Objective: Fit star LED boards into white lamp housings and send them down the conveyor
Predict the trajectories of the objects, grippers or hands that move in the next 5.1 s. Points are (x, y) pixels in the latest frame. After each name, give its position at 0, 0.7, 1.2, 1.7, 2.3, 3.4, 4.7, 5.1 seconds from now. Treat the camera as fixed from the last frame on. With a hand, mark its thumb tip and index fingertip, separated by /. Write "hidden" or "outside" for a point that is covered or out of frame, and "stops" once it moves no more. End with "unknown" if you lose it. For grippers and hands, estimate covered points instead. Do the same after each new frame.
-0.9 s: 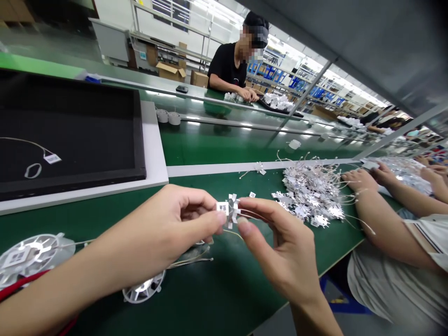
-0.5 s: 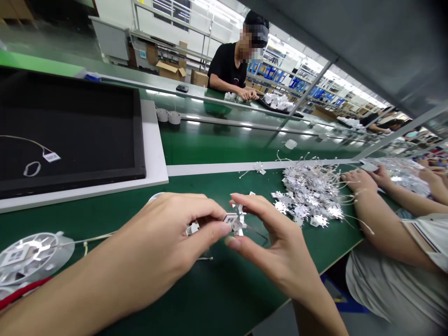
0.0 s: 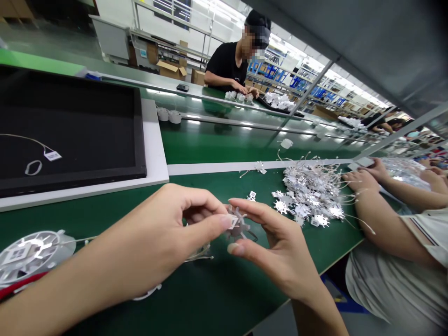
star LED board with wire: (237, 225) (241, 223) (239, 220) (239, 227) (226, 220) (222, 224) (204, 226) (202, 228)
round white lamp housing: (201, 249) hidden hidden hidden hidden hidden hidden (201, 231)
left hand: (239, 223)/(228, 241) (242, 222)/(227, 202) (248, 222)/(246, 217) (251, 231)/(241, 219) (233, 220)/(229, 216) (237, 229)/(236, 226) unknown
right hand: (221, 245)/(228, 202) (225, 249)/(237, 200) (244, 233)/(235, 200) (244, 238)/(241, 244) (227, 226)/(234, 235) (234, 212)/(233, 237) (209, 219)/(216, 232) (209, 222)/(217, 232)

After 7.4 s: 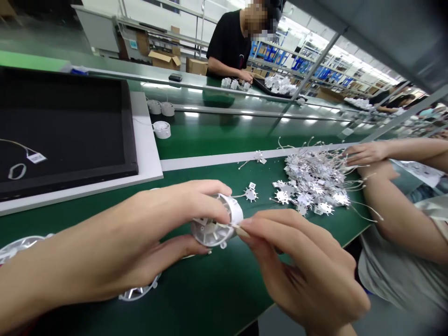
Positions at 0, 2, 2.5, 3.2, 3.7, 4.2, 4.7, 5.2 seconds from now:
star LED board with wire: (211, 224) (193, 182) stops
star LED board with wire: (251, 194) (251, 194) (251, 194) (231, 200) (173, 190) (178, 200) (189, 214) (201, 215)
round white lamp housing: (216, 221) (192, 186) stops
left hand: (199, 238)/(224, 222) (173, 235)/(193, 228) unknown
right hand: (249, 225)/(238, 235) (199, 223)/(193, 231) (216, 216)/(213, 218) (248, 171)/(246, 175) (278, 212)/(278, 182) unknown

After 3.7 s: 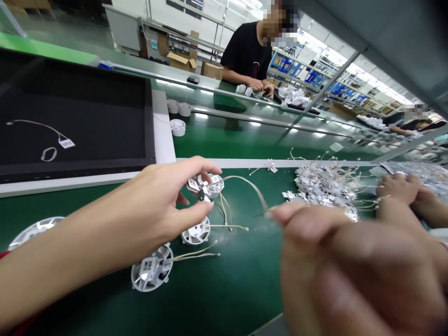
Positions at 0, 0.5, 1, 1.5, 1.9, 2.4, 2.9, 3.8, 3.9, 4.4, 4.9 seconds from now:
star LED board with wire: (202, 189) (198, 199) (209, 213) (221, 215) (227, 199) (228, 205) (221, 212) (223, 200) (224, 200) (219, 197) (217, 193)
left hand: (218, 200)/(221, 175) (200, 207)/(221, 180) (207, 224)/(235, 189) (203, 224)/(234, 212) (230, 200)/(217, 209) (230, 202)/(218, 226) unknown

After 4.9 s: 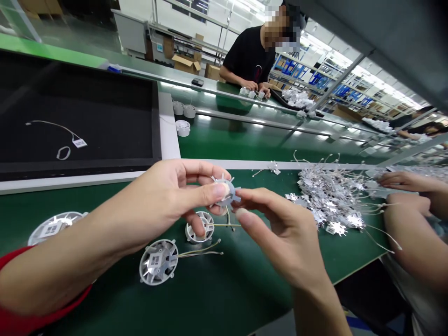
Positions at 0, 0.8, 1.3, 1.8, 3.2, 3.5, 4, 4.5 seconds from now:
star LED board with wire: (225, 192) (227, 199) (224, 205) (229, 227) (222, 232) (220, 233) (217, 234) (210, 241)
round white lamp housing: (199, 227) (199, 227) (199, 227) (229, 229) (223, 232) (222, 233) (218, 234) (212, 240)
left hand: (244, 200)/(232, 189) (217, 213)/(217, 196) (216, 217)/(211, 205) (226, 235)/(224, 221) (215, 240)/(219, 226) (207, 243)/(218, 224) (204, 258)/(214, 223) (210, 242)/(210, 232)
right hand: (233, 209)/(225, 202) (226, 199)/(229, 216) (224, 204)/(237, 222) (239, 217)/(250, 239) (231, 221)/(246, 236) (231, 221)/(247, 238) (231, 221)/(244, 237) (224, 227)/(240, 243)

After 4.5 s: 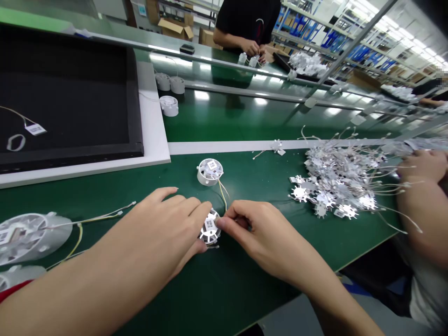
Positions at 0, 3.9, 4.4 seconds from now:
star LED board with wire: (211, 226) (207, 215) (207, 215)
round white lamp housing: (209, 229) (206, 218) (206, 218)

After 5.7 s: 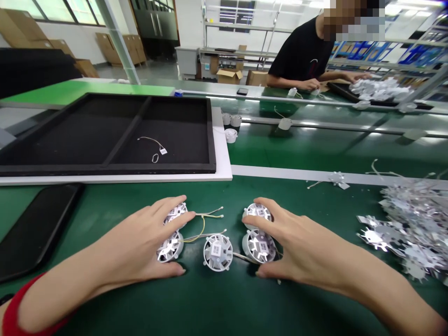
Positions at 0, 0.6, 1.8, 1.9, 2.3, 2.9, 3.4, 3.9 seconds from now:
star LED board with wire: (259, 214) (246, 217) (268, 201) (267, 199) (281, 188) (285, 192) (294, 178) hidden
star LED board with wire: (260, 245) (251, 251) (270, 230) (269, 228) (282, 217) (286, 221) (294, 206) hidden
round white lamp housing: (258, 217) (245, 219) (266, 203) (265, 201) (280, 190) (283, 194) (292, 180) hidden
round white lamp housing: (258, 246) (249, 252) (266, 231) (265, 230) (278, 219) (281, 222) (289, 207) (276, 120)
round white lamp housing: (218, 252) (220, 254) (220, 242) (223, 240) (224, 246) (225, 243) (222, 206) (208, 103)
round white lamp housing: (176, 214) (194, 218) (201, 209) (203, 209) (211, 213) (210, 211) (207, 183) (220, 95)
round white lamp housing: (169, 246) (195, 252) (199, 243) (202, 243) (201, 244) (201, 246) (196, 211) hidden
left hand: (174, 260)/(188, 216) (206, 272)/(208, 235) (211, 263)/(210, 228) (215, 259)/(212, 231) (215, 259)/(216, 230) (211, 256)/(216, 230) (213, 212)/(219, 193) (230, 95)/(211, 98)
right hand: (260, 268)/(242, 223) (249, 272)/(235, 240) (262, 248)/(252, 218) (263, 247)/(252, 217) (272, 229)/(263, 203) (276, 232)/(267, 208) (283, 215)/(274, 192) (268, 116)/(273, 117)

